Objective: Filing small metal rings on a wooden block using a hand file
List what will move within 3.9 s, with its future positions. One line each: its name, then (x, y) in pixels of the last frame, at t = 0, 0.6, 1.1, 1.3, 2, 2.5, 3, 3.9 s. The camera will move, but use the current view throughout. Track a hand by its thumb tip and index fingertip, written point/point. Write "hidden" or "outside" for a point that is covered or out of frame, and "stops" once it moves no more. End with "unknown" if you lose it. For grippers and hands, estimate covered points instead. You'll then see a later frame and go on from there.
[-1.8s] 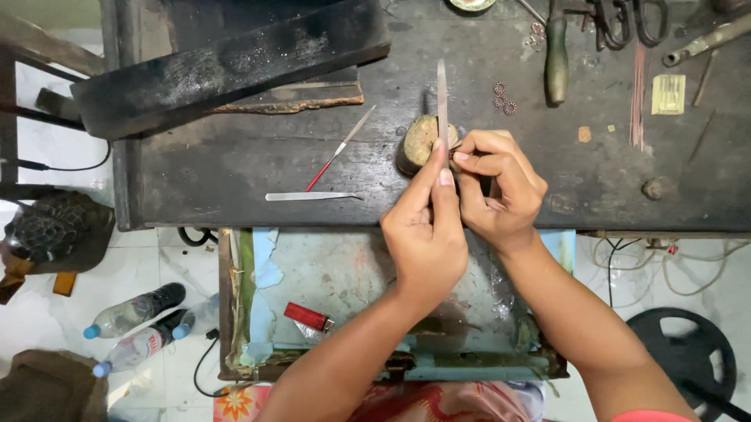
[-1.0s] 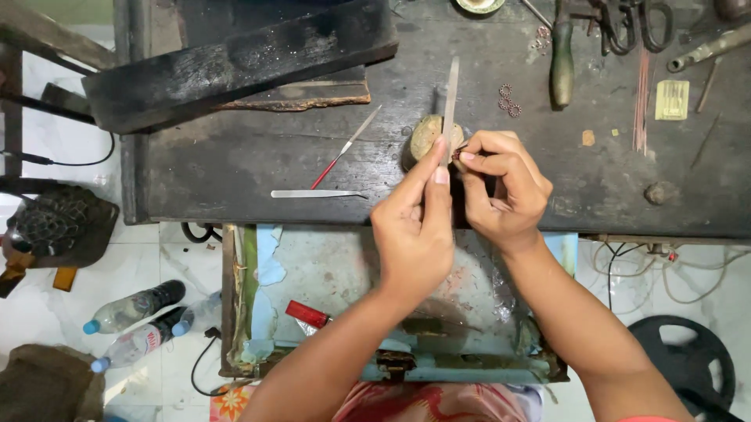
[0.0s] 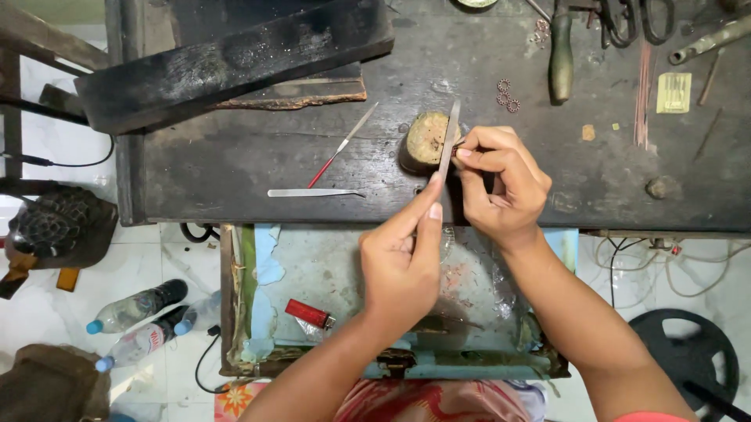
flat metal hand file: (447, 152) (448, 155) (439, 132) (449, 142) (448, 123) (453, 117) (434, 167) (448, 184)
small metal ring piece: (456, 149) (456, 148) (455, 150) (456, 149) (456, 148) (457, 149) (458, 243) (465, 256)
left hand: (432, 211)/(440, 179) (434, 218)/(439, 185) (436, 195)/(435, 159) (442, 203)/(440, 171) (446, 180)/(444, 148) (438, 180)/(438, 144) (449, 248)/(446, 237) (450, 261)/(452, 255)
right hand: (457, 147)/(460, 156) (456, 147)/(459, 156) (457, 149)/(459, 156) (457, 147)/(460, 155) (460, 148)/(459, 156) (462, 146)/(460, 156) (466, 246)/(473, 243) (472, 261)/(472, 250)

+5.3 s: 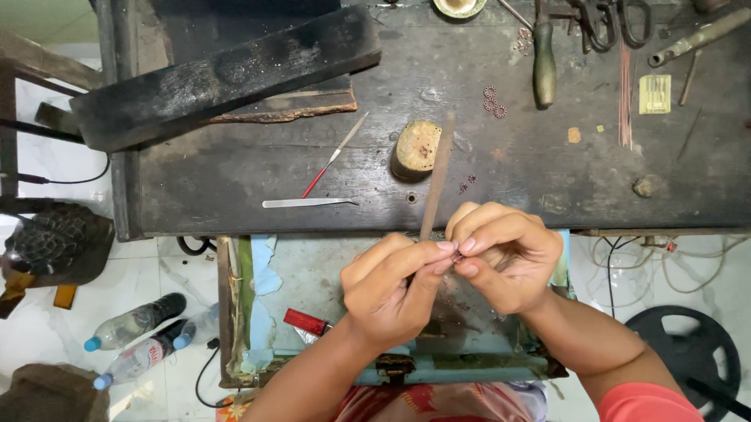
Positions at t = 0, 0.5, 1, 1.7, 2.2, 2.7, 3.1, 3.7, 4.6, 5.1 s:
flat metal hand file: (438, 178) (425, 158) (423, 185) (431, 170) (437, 141) (432, 170) (435, 139) (433, 148) (435, 131) (435, 153)
small metal ring piece: (456, 254) (447, 232) (441, 157) stops
left hand: (441, 255)/(443, 248) (440, 231)/(445, 223) (414, 242)/(417, 207) (422, 226)/(428, 194) (426, 190)/(430, 161) (423, 228)/(431, 197) (427, 190)/(428, 157) (426, 202)/(426, 170) (430, 183)/(428, 150) (427, 206)/(429, 174)
right hand: (463, 263)/(468, 250) (447, 237)/(456, 231) (448, 158)/(451, 160) (442, 155)/(448, 159) (443, 153)/(449, 158) (449, 156)/(455, 166) (444, 153)/(449, 159) stops

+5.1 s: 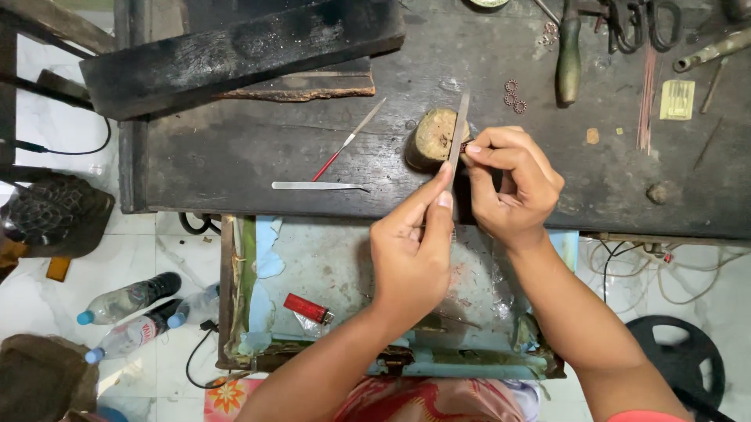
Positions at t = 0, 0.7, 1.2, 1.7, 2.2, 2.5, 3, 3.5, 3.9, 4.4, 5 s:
flat metal hand file: (456, 144) (452, 119) (435, 178) (446, 179) (457, 140) (439, 152) (444, 129) (448, 120) (462, 108) (457, 118) (458, 111)
left hand: (444, 198)/(449, 165) (437, 176)/(443, 141) (419, 238)/(426, 204) (431, 239)/(437, 206) (440, 193)/(446, 159) (426, 212)/(431, 178) (432, 189)/(437, 157) (438, 180)/(443, 148) (450, 163)/(457, 131) (441, 179)/(448, 148) (438, 178)/(445, 146)

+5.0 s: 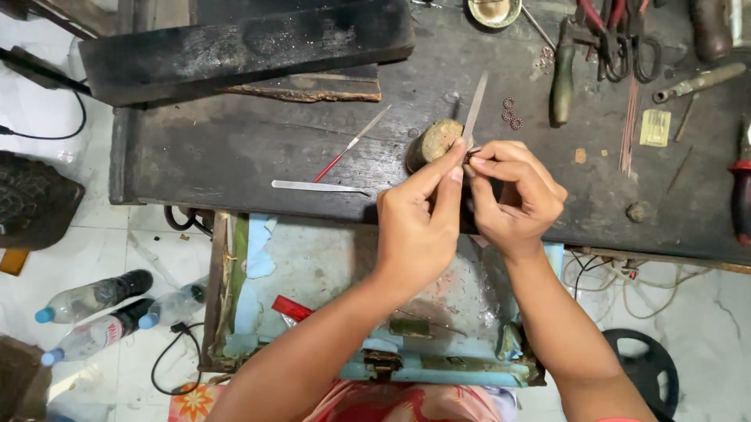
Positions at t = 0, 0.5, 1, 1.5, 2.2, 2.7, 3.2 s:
flat metal hand file: (471, 123) (468, 126) (468, 129) (465, 138) (465, 128) (467, 121) (463, 129)
left hand: (446, 186)/(456, 156) (453, 181)/(461, 151) (454, 185)/(462, 156) (452, 186)/(457, 152) (453, 180)/(457, 147) (455, 174)/(461, 146) (444, 218)/(448, 186)

